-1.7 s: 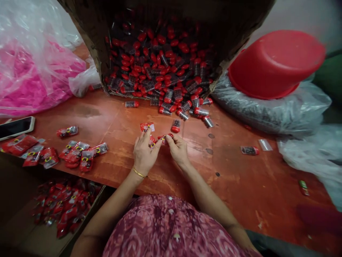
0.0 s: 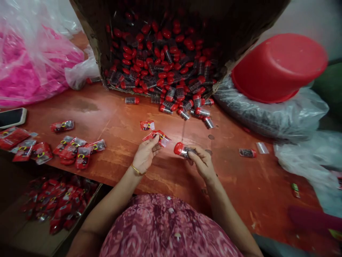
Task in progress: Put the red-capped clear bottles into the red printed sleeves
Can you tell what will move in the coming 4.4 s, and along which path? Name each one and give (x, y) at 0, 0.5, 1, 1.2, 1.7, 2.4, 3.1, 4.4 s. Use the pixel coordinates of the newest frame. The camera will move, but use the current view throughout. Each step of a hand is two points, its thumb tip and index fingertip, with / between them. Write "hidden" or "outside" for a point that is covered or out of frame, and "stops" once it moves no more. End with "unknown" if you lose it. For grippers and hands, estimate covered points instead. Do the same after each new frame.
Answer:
red-capped clear bottle: (182, 151) (175, 150) (168, 147) (169, 142) (159, 139) hidden hidden hidden
red printed sleeve: (148, 137) (148, 137) (148, 137) (148, 137) (148, 137) (152, 142) (165, 138) (165, 142)
red-capped clear bottle: (183, 114) (183, 114) (183, 114) (183, 114) (183, 114) (187, 132) (189, 134) (189, 134)
left hand: (160, 135)/(159, 138) (166, 139)/(163, 143) (169, 141)/(168, 144) (169, 141)/(172, 146) (163, 140)/(166, 145) (153, 144)/(150, 138) (162, 142)/(161, 138) (169, 138)/(167, 142)
right hand: (186, 151)/(182, 150) (179, 153)/(176, 153) (173, 150)/(169, 149) (171, 147)/(169, 146) (166, 141)/(169, 145) (186, 136)/(187, 129) (169, 139)/(166, 146) (175, 140)/(171, 148)

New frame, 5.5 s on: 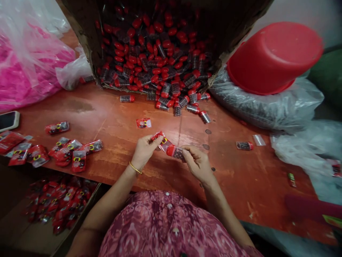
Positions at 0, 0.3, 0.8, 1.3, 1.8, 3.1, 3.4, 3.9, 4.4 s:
red printed sleeve: (161, 141) (160, 139) (162, 136) (164, 134) (150, 131) (108, 143) (95, 159) stops
red-capped clear bottle: (176, 153) (171, 148) (168, 145) (167, 139) (155, 137) (114, 143) (97, 158) stops
red printed sleeve: hidden hidden hidden hidden hidden (161, 141) (161, 141) (162, 138) (169, 134)
red-capped clear bottle: (205, 117) (205, 117) (205, 117) (205, 117) (205, 117) (205, 117) (196, 120) (192, 130) (192, 130)
left hand: (164, 137)/(164, 140) (166, 139)/(165, 140) (167, 139)/(169, 141) (169, 141)/(169, 148) (159, 135)/(162, 138) (115, 139)/(125, 138) (111, 139)/(118, 133) (160, 140)/(162, 137) (168, 139)/(168, 142)
right hand: (182, 151)/(178, 154) (179, 149)/(174, 151) (173, 147)/(170, 150) (171, 144)/(167, 149) (162, 145)/(162, 146) (181, 124)/(186, 119) (196, 125)/(191, 122) (170, 142)/(169, 138) (172, 137)/(170, 144)

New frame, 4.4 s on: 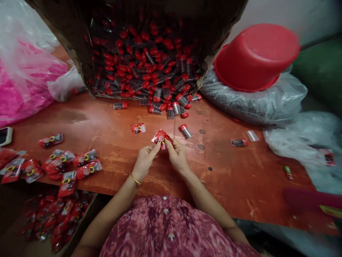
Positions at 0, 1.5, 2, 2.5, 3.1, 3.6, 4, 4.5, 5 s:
red printed sleeve: (162, 138) (158, 144) (162, 135) (156, 135) (150, 135) (136, 141) (70, 166) stops
red-capped clear bottle: (185, 131) (175, 154) (170, 145) (166, 145) (158, 142) (141, 143) (71, 164) stops
red printed sleeve: (138, 128) (138, 128) (138, 128) (138, 128) (138, 128) (138, 128) (138, 128) (141, 132) (155, 136)
red-capped clear bottle: (170, 111) (170, 111) (170, 111) (170, 111) (170, 111) (170, 111) (168, 117) (165, 137) (166, 135)
left hand: (161, 143)/(162, 146) (160, 141)/(160, 144) (169, 147)/(166, 143) (161, 143)/(165, 145) (155, 137)/(159, 143) (141, 142)/(148, 143) (67, 164)/(89, 147) (141, 132)/(142, 130) (156, 140)/(154, 135)
right hand: (165, 141)/(164, 148) (172, 157)/(173, 156) (169, 147)/(169, 149) (166, 147)/(165, 147) (161, 147)/(161, 145) (147, 144)/(155, 141) (170, 124)/(168, 117) (166, 143)/(164, 139) (161, 137)/(160, 143)

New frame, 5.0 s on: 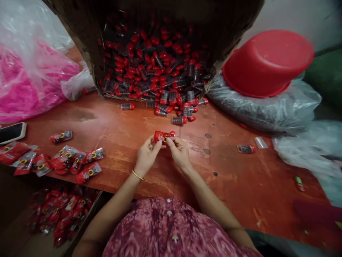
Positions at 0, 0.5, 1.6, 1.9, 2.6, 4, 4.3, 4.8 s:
red printed sleeve: (161, 138) (157, 143) (160, 146) (163, 148) (163, 145) (161, 144) (171, 143) (191, 153)
red-capped clear bottle: (172, 136) (172, 136) (178, 159) (180, 160) (176, 155) (169, 152) (185, 155) (212, 171)
left hand: (163, 142)/(160, 136) (159, 143)/(158, 144) (161, 142)/(162, 146) (163, 144)/(164, 147) (170, 150)/(167, 150) (168, 146)/(175, 148) (175, 149)/(178, 154) (208, 160)/(203, 158)
right hand: (168, 139)/(166, 145) (168, 144)/(162, 147) (175, 163)/(179, 163) (177, 164)/(180, 164) (175, 156)/(173, 157) (170, 155)/(169, 156) (179, 157)/(175, 160) (198, 169)/(195, 165)

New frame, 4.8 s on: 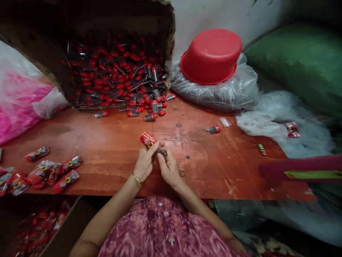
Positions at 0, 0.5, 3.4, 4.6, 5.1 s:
red-capped clear bottle: (159, 150) (152, 154) hidden hidden hidden
red printed sleeve: hidden hidden (217, 104) (156, 136) (131, 141)
red printed sleeve: hidden hidden hidden (158, 140) (125, 141)
left hand: (161, 143)/(162, 143) (154, 149)/(158, 150) (143, 136)/(141, 136) (156, 131)/(156, 134) (133, 136)/(131, 141)
right hand: (159, 154)/(157, 152) (154, 161)/(151, 159) (224, 101)/(223, 104) (160, 148)/(160, 149) (204, 156)/(212, 147)

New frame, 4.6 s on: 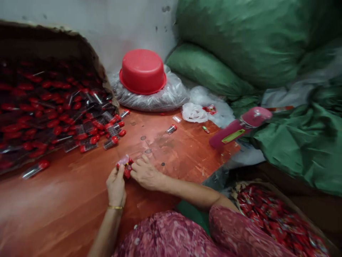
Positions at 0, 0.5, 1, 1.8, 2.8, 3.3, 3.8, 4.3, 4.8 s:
red printed sleeve: (125, 164) (97, 186) (96, 200) (97, 199) (92, 205) (89, 207) (90, 197) (90, 201) (93, 203)
red printed sleeve: (127, 172) (85, 197) (85, 208) (80, 196) (68, 219) stops
bunch of red-capped clear bottles: (92, 106) (92, 106) (92, 106) (103, 116) (107, 151) (89, 166) stops
left hand: (122, 161)/(124, 162) (96, 180)/(96, 186) (95, 196)/(102, 189) (96, 199)/(93, 187) (91, 205)/(85, 199) (82, 208)/(83, 199) (91, 206)/(97, 198) (91, 204)/(96, 202) (85, 201)/(90, 202)
right hand: (134, 175)/(135, 175) (175, 157)/(178, 146) (99, 135)/(101, 125) (76, 112)/(83, 100) (116, 170)/(110, 166) (97, 201)/(99, 197) (98, 192)/(102, 198) (99, 198)/(101, 201) (99, 187)/(106, 199)

